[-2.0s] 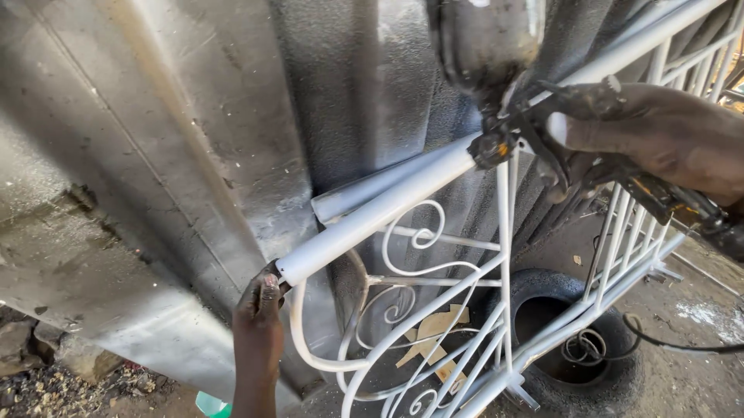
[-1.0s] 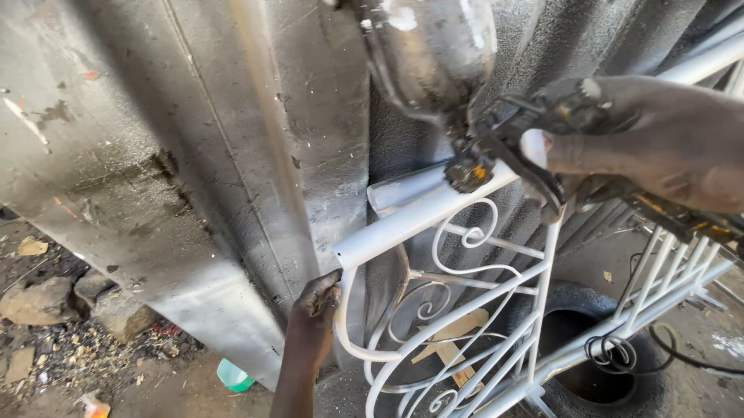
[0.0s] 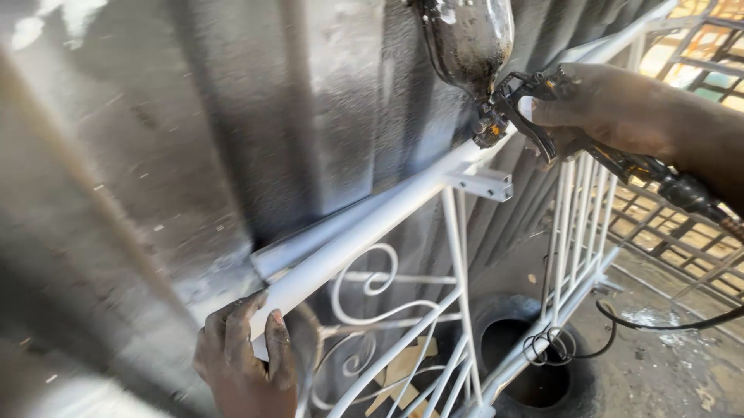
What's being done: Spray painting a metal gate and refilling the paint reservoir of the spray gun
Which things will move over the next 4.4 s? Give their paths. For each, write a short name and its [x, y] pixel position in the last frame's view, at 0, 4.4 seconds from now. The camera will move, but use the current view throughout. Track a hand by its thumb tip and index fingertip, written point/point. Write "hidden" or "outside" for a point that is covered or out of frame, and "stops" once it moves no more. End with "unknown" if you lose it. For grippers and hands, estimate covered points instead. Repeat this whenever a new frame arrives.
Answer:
metal spray gun with paint cup: [494, 87] outside
white metal gate with scrollwork: [465, 284] outside
left hand: [274, 313]/[263, 294] [636, 329]/[628, 323]
right hand: [527, 114]/[525, 123] outside

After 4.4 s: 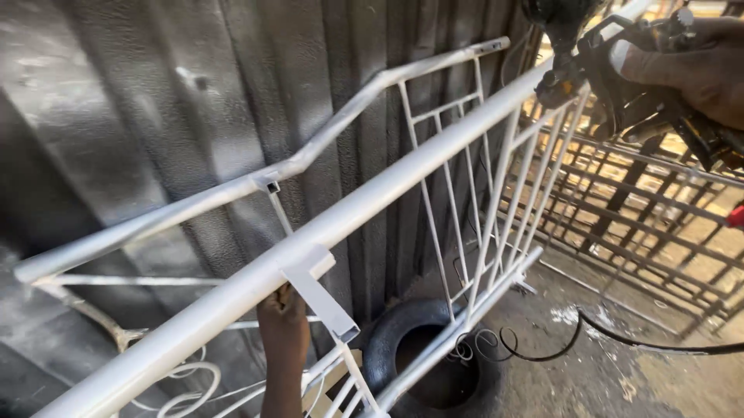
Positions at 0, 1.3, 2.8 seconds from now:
metal spray gun with paint cup: [581, 58] [513, 77] hidden
white metal gate with scrollwork: [372, 290] [360, 331] [286, 388]
left hand: [301, 285]/[304, 282] [318, 299]/[310, 278] [289, 281]/[300, 295]
right hand: [607, 50]/[602, 53] [554, 83]/[535, 125] unknown

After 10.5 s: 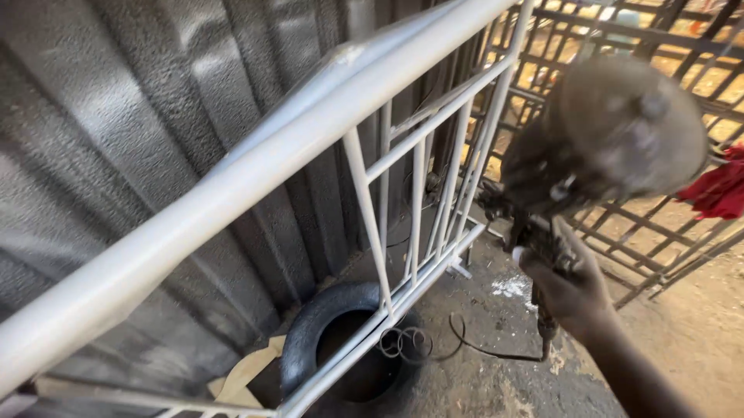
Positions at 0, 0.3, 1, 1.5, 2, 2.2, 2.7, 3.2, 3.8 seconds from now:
metal spray gun with paint cup: [570, 174] [466, 247] [434, 305] [410, 284] [297, 193] [288, 175] [281, 162] [300, 185] [335, 236]
white metal gate with scrollwork: hidden hidden [289, 214] [294, 201] [266, 135] stops
right hand: [520, 262]/[523, 236] [453, 321]/[451, 295] [402, 364]/[425, 332] [379, 331]/[378, 314] [331, 224]/[335, 202] [325, 204]/[333, 186] [319, 192]/[323, 177] [329, 211]/[334, 197] [358, 263]/[365, 242]

